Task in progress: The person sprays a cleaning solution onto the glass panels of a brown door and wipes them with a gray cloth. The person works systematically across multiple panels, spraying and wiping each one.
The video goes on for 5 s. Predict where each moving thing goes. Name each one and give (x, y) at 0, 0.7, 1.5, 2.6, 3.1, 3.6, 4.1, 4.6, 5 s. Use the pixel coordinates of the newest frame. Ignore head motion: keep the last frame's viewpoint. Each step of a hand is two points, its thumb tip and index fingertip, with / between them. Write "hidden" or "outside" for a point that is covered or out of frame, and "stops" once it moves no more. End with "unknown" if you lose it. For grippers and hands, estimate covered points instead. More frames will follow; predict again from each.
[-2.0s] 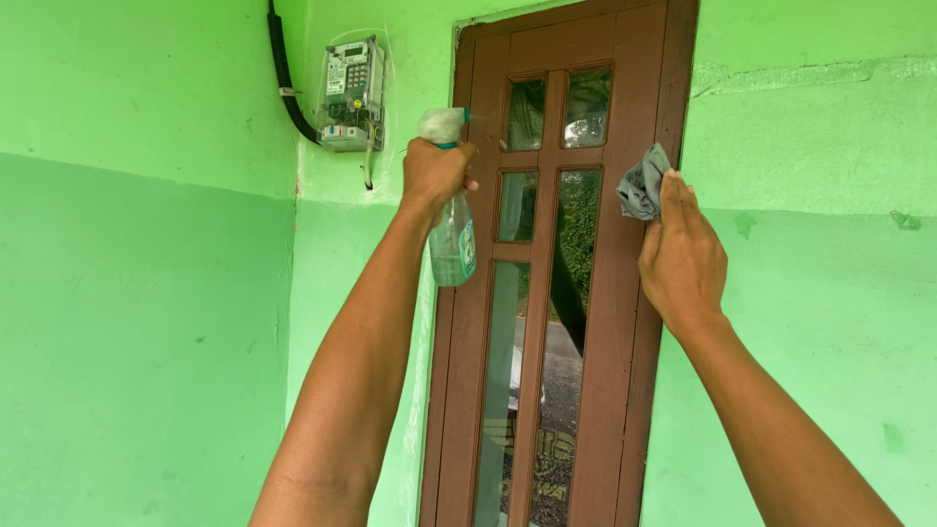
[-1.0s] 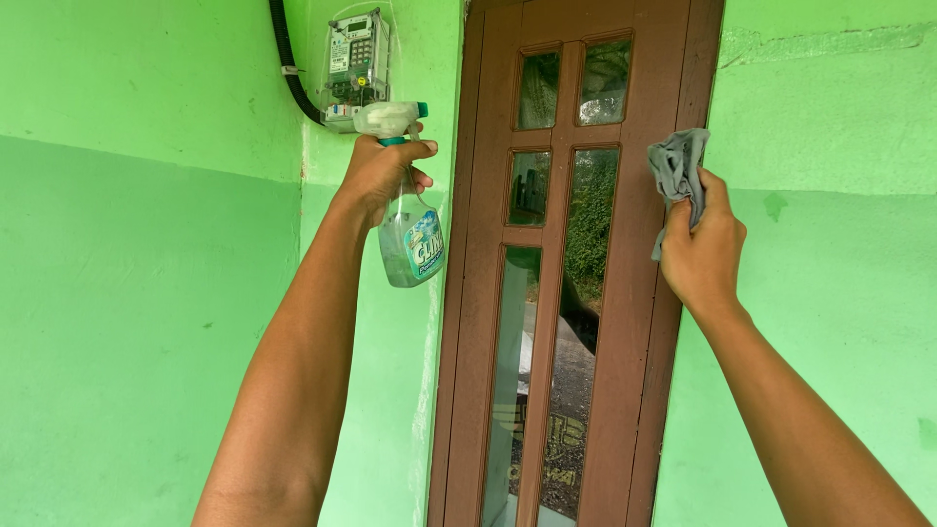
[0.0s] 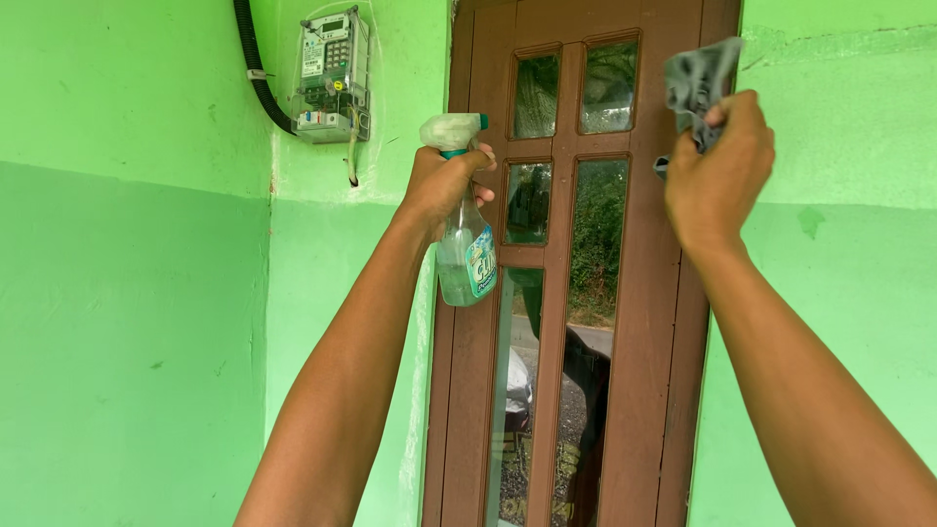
clear spray bottle with teal label: (464, 227) (474, 191) (478, 193) (486, 200) (486, 199) (482, 201) (480, 205) (478, 212) (476, 217)
gray cloth: (698, 88) (589, 98) (593, 97) (593, 84) (591, 78) (584, 104) (595, 86) (589, 76) (600, 108)
left hand: (487, 159)/(487, 154) (496, 125)/(496, 129) (500, 128)/(499, 133) (509, 137)/(508, 143) (506, 141)/(509, 142) (504, 142)/(509, 144) (505, 150)/(506, 151) (502, 155)/(505, 157) (501, 160)/(504, 163)
right hand: (691, 134)/(709, 130) (592, 166)/(589, 110) (587, 141)/(592, 123) (583, 119)/(597, 83) (577, 118)/(586, 88) (586, 149)/(598, 120) (603, 126)/(611, 98) (594, 104)/(601, 85) (623, 94)/(616, 102)

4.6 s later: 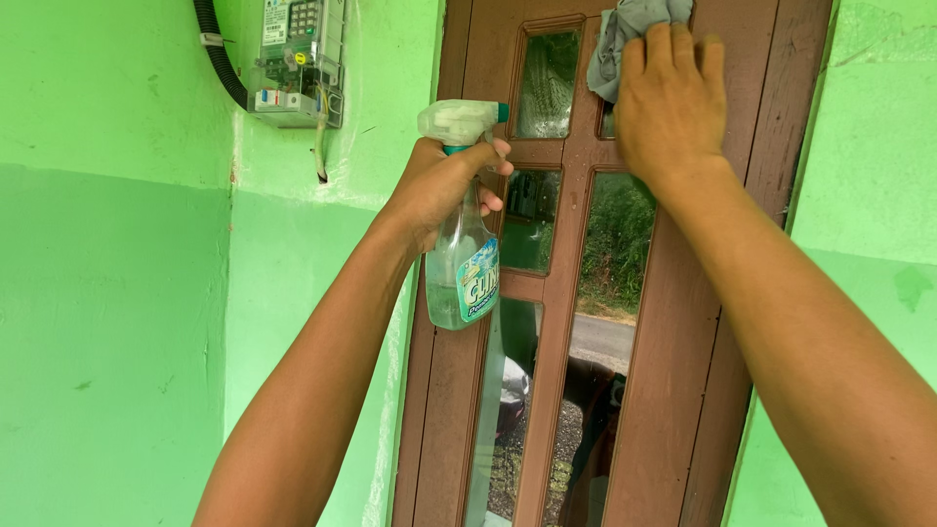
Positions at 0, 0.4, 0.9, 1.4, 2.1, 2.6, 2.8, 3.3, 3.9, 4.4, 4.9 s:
clear spray bottle with teal label: (461, 231) (458, 239) (443, 232) (427, 222) (426, 225) (435, 226) (435, 224) (431, 233) (422, 234) (443, 235) (472, 244)
gray cloth: (630, 32) (648, 82) (568, 28) (549, 38) (549, 46) (540, 41) (537, 92) (526, 96) (537, 60) (605, 62) (606, 97)
left hand: (498, 151)/(503, 152) (497, 158)/(501, 162) (474, 152)/(480, 152) (456, 141)/(464, 140) (456, 147)/(466, 145) (463, 146)/(472, 145) (463, 145)/(474, 144) (456, 160)/(465, 158) (449, 157)/(457, 157) (473, 153)/(481, 152) (505, 158)/(513, 158)
right hand: (635, 75)/(647, 47) (687, 62)/(676, 74) (571, 97)/(559, 42) (512, 107)/(523, 54) (536, 112)/(536, 71) (519, 96)/(520, 57) (512, 151)/(523, 122) (514, 139)/(524, 110) (507, 97)/(524, 64) (640, 53)/(639, 70) (604, 129)/(626, 101)

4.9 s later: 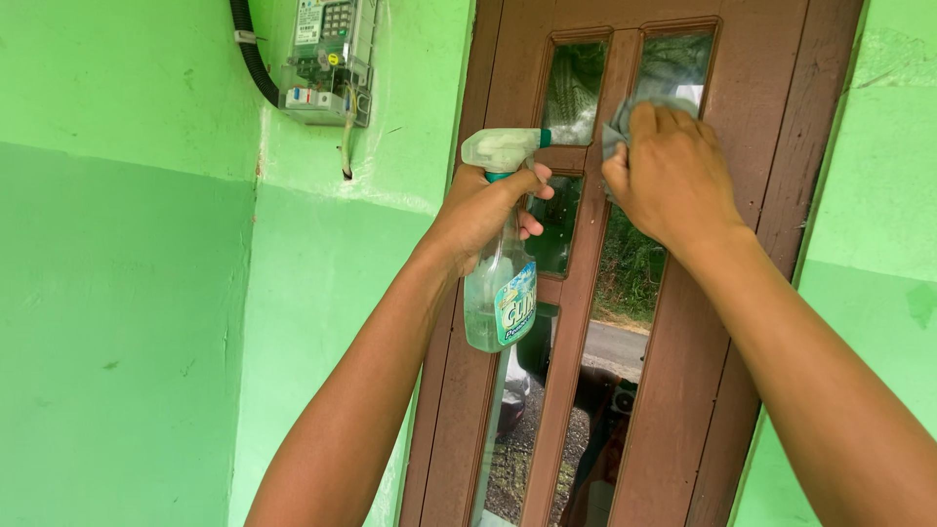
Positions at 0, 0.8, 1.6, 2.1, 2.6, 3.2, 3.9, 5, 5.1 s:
clear spray bottle with teal label: (501, 255) (471, 255) (474, 254) (488, 257) (462, 281) (531, 439) outside (826, 521) (821, 520)
gray cloth: (635, 120) (587, 54) (643, 73) (644, 109) (649, 182) (626, 344) (712, 446) (605, 266) (588, 264)
left hand: (538, 175)/(544, 175) (504, 182)/(511, 181) (506, 179)/(512, 180) (521, 183)/(529, 182) (498, 208)/(505, 205) (577, 383)/(610, 337) (678, 481)/(676, 427) (575, 255)/(581, 233) (570, 283)/(559, 251)
right hand: (632, 151)/(654, 125) (585, 79)/(596, 54) (668, 63)/(660, 60) (644, 115)/(651, 122) (663, 193)/(666, 199) (667, 347)/(647, 329) outside/(643, 469) (855, 441)/(804, 434) (855, 436)/(802, 428)

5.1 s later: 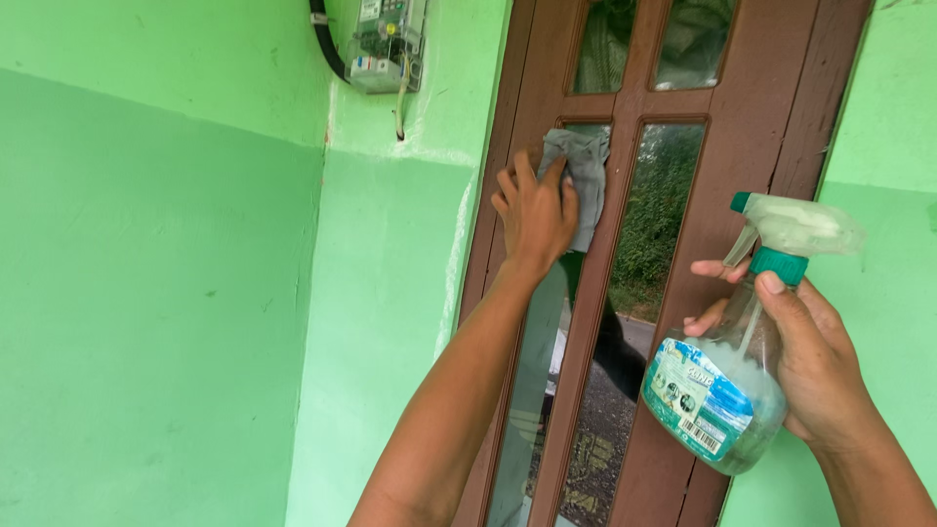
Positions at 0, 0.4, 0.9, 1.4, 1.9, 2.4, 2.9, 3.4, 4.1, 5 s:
clear spray bottle with teal label: (738, 346) (740, 349) (725, 329) (708, 323) (704, 330) (712, 340) (730, 344) (692, 324) (749, 336) (776, 358)
gray cloth: (580, 176) (586, 127) (595, 120) (598, 126) (597, 134) (599, 157) (594, 130) (615, 129) (587, 186) (678, 127)
left hand: (562, 192)/(556, 165) (589, 165)/(582, 124) (589, 153)/(589, 114) (591, 154)/(592, 114) (582, 167)/(586, 118) (583, 189)/(594, 148) (573, 147)/(588, 118) (591, 149)/(605, 118) (575, 192)/(585, 171) (677, 173)/(689, 116)
right hand: (767, 272)/(731, 277) (765, 280)/(731, 282) (753, 259)/(722, 265) (725, 254)/(696, 260) (717, 265)/(688, 269) (731, 274)/(698, 277) (751, 274)/(716, 279) (708, 245)/(672, 259) (773, 257)/(736, 269) (805, 282)/(766, 293)

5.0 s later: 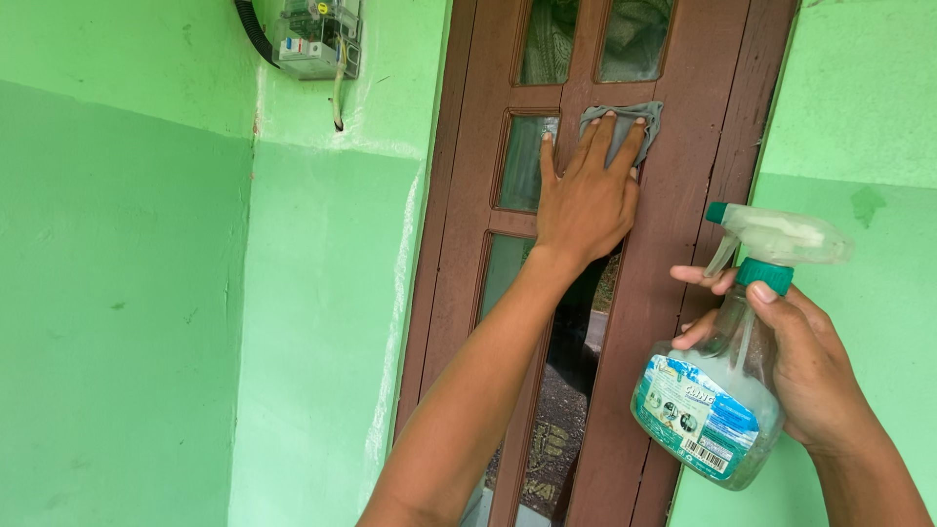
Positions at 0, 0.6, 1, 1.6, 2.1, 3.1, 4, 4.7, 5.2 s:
clear spray bottle with teal label: (728, 359) (717, 374) (722, 384) (711, 386) (633, 374) (679, 351) (726, 344) (720, 326) (738, 335)
gray cloth: (624, 132) (619, 150) (608, 224) (600, 274) (583, 301) (586, 191) (602, 193) (600, 201) (590, 230)
left hand: (625, 178)/(634, 121) (611, 193)/(627, 141) (610, 269)/(619, 217) (584, 270)/(596, 238) (565, 288)/(589, 267) (578, 230)/(566, 196) (612, 246)/(612, 207) (611, 253)/(606, 200) (604, 275)/(604, 223)
right hand: (751, 283)/(715, 294) (729, 308)/(698, 314) (739, 316)/(706, 322) (726, 319)/(692, 321) (643, 310)/(618, 317) (708, 264)/(671, 281) (746, 254)/(705, 271) (742, 234)/(704, 245) (771, 222)/(716, 239)

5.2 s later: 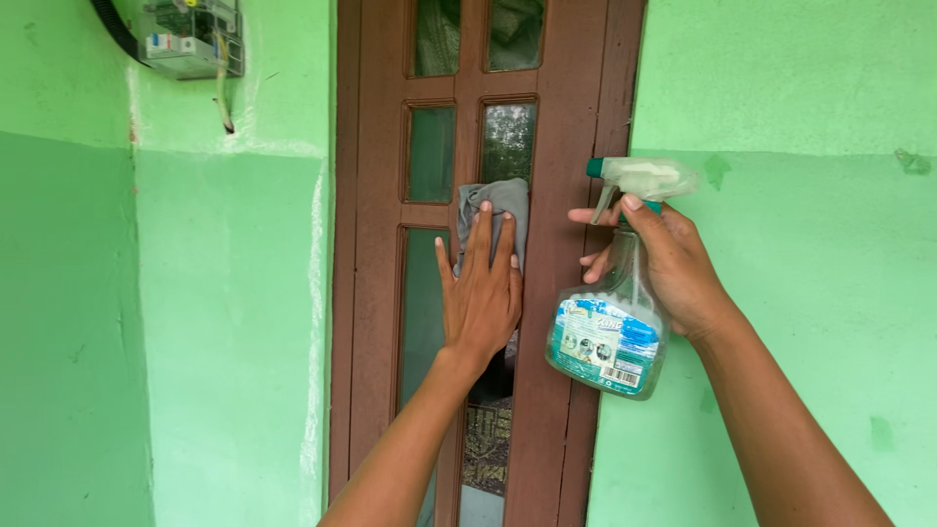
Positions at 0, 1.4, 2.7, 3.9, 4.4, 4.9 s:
clear spray bottle with teal label: (618, 290) (614, 296) (571, 310) (613, 313) (611, 318) (614, 324)
gray cloth: (495, 214) (464, 220) (449, 121) (495, 219) (495, 206) (496, 149)
left hand: (511, 254)/(506, 207) (451, 266)/(458, 230) (448, 162)/(457, 120) (506, 263)/(506, 222) (507, 257)/(504, 204) (497, 204)/(507, 146)
right hand: (630, 192)/(595, 211) (618, 202)/(602, 234) (577, 217)/(559, 250) (623, 227)/(602, 253) (619, 231)/(600, 259) (622, 234)/(603, 263)

